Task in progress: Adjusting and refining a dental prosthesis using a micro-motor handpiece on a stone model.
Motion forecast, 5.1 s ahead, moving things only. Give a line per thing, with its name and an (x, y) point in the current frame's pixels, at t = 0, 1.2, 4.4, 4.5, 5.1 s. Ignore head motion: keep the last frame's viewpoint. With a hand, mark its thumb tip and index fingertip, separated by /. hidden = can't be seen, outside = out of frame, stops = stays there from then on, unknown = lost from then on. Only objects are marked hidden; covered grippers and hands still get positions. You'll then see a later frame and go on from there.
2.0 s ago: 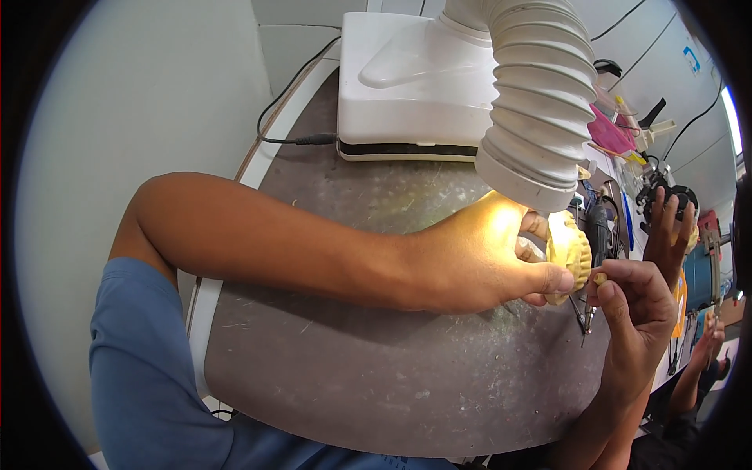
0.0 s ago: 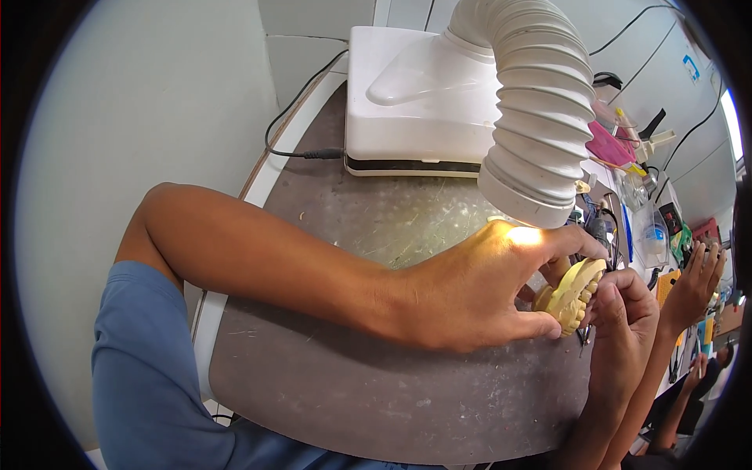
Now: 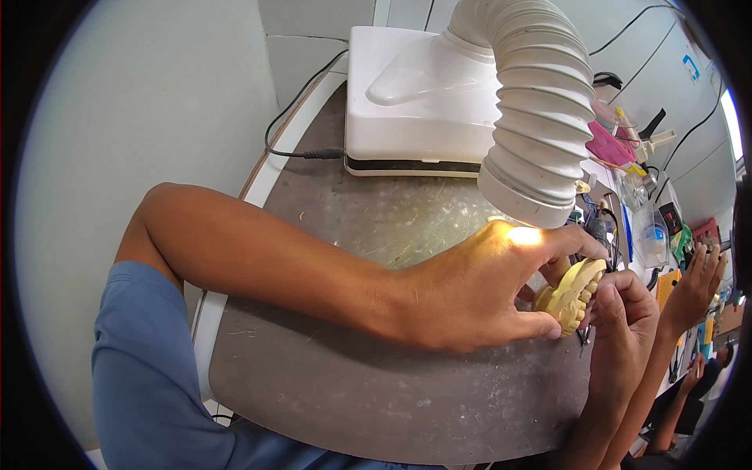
yellow full-arch dental stone model: (573, 295) (564, 293) (547, 283) (549, 294) (542, 320)
black micro-motor handpiece: (597, 229) (597, 229) (597, 229) (597, 229) (597, 249)
left hand: (556, 330)/(595, 251) (543, 329)/(594, 251) (498, 310)/(527, 282) (498, 316)/(527, 289) (487, 340)/(522, 319)
right hand: (605, 280)/(595, 286) (587, 287)/(579, 289) (669, 251)/(683, 244) (661, 254)/(676, 250) (594, 287)/(613, 270)

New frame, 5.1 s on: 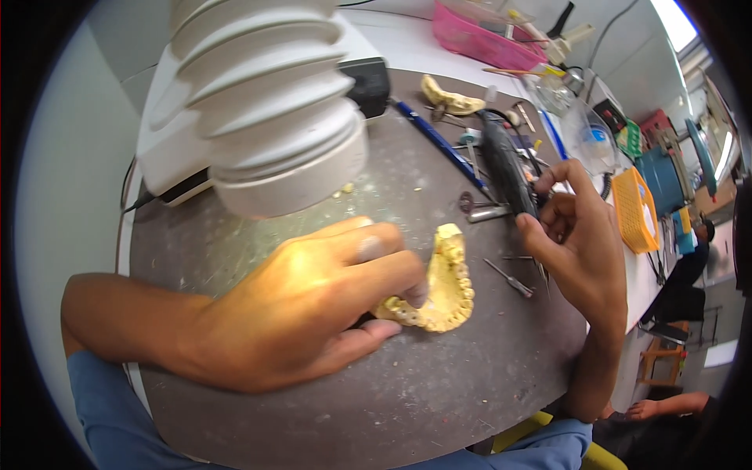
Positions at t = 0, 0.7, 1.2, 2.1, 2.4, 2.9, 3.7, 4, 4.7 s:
yellow full-arch dental stone model: (444, 291) (417, 281) (429, 280) (428, 230) (412, 295) (425, 276) (431, 271) (421, 260) (419, 248)
small silver screwdriver: (510, 278) (489, 270) (477, 287) (429, 345) (551, 241) (514, 254) (455, 293) (445, 313) (451, 291)
black micro-motor handpiece: (509, 176) (507, 154) stops
left hand: (381, 330)/(410, 301) (362, 330)/(385, 289) (399, 343)/(409, 270) (356, 324)/(347, 310) (374, 317)/(365, 292) (384, 327)/(392, 275) (393, 310)/(413, 267) (383, 314)/(402, 277) (385, 297)/(386, 272)
right hand: (522, 221)/(543, 194) (505, 291)/(524, 272) (471, 332)/(479, 313) (425, 368)/(443, 351) (556, 281)/(547, 251) (513, 263)/(522, 234) (448, 304)/(455, 283) (437, 308)/(433, 283) (431, 310)/(474, 283)

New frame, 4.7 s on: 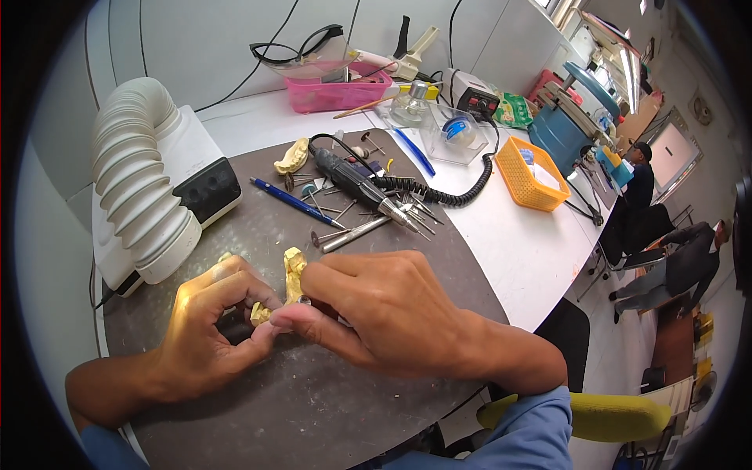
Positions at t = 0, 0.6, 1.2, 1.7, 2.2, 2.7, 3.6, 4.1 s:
right hand: (284, 324)/(322, 298) (308, 308)/(323, 296) (313, 309)/(317, 289) (320, 311)/(328, 293) (330, 306)/(310, 297) (317, 320)/(323, 295) (321, 310)/(324, 293) (318, 316)/(318, 300)

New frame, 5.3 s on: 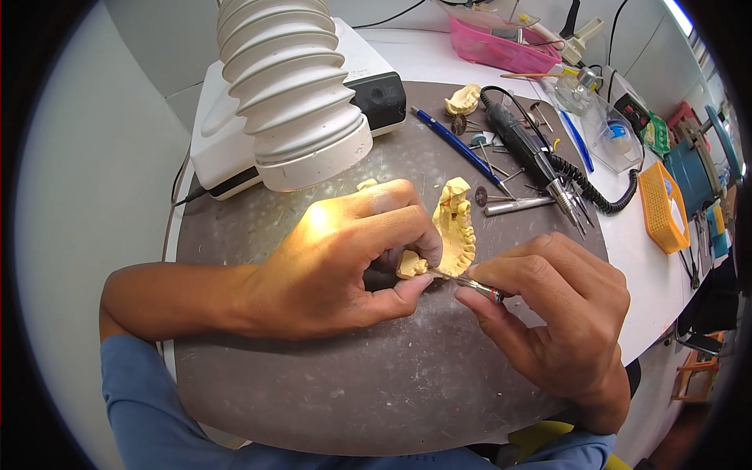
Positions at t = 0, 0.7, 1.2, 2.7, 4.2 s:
yellow full-arch dental stone model: (450, 236) (450, 236) (449, 236) (468, 261) (455, 264)
small silver screwdriver: (471, 283) (471, 279) (475, 282) (510, 225) (500, 247)
left hand: (410, 282)/(420, 263) (409, 283)/(420, 261) (411, 284)/(420, 261) (412, 282)/(430, 254) (414, 293)/(427, 234)
right hand: (465, 297)/(487, 279) (468, 294)/(486, 273) (458, 301)/(490, 279) (524, 224)/(520, 209) (497, 254)/(504, 231)

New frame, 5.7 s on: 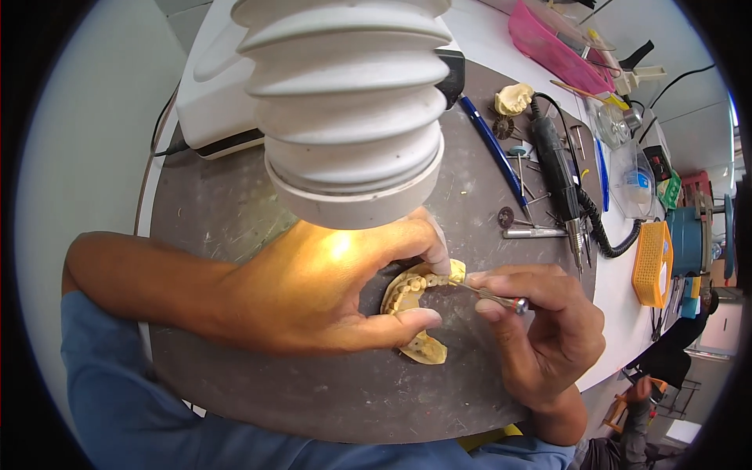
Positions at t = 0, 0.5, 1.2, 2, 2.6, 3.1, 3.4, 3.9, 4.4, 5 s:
yellow full-arch dental stone model: (409, 303) (405, 311) (391, 310) (421, 320) (413, 318) (417, 314) (413, 320) (397, 299) (677, 275) hidden
small silver screwdriver: (493, 297) (457, 290) (469, 294) (483, 298) (485, 300) (485, 299) (524, 247) (497, 249) stops
left hand: (416, 329)/(433, 273) (401, 309)/(417, 264) (383, 281)/(393, 267) (410, 294)/(430, 274) (410, 301)/(437, 277) (408, 301)/(452, 263) (408, 307)/(448, 269) (358, 219)/(412, 212) (364, 198)/(413, 192) (341, 284)/(388, 237)
right hand: (473, 306)/(494, 277) (455, 304)/(467, 271) (428, 287)/(466, 273) (473, 307)/(508, 295) (467, 308)/(497, 292) (476, 303)/(499, 287) (533, 263)/(544, 253) (418, 369)/(434, 346) (663, 298)/(675, 292) (651, 333)/(662, 319)

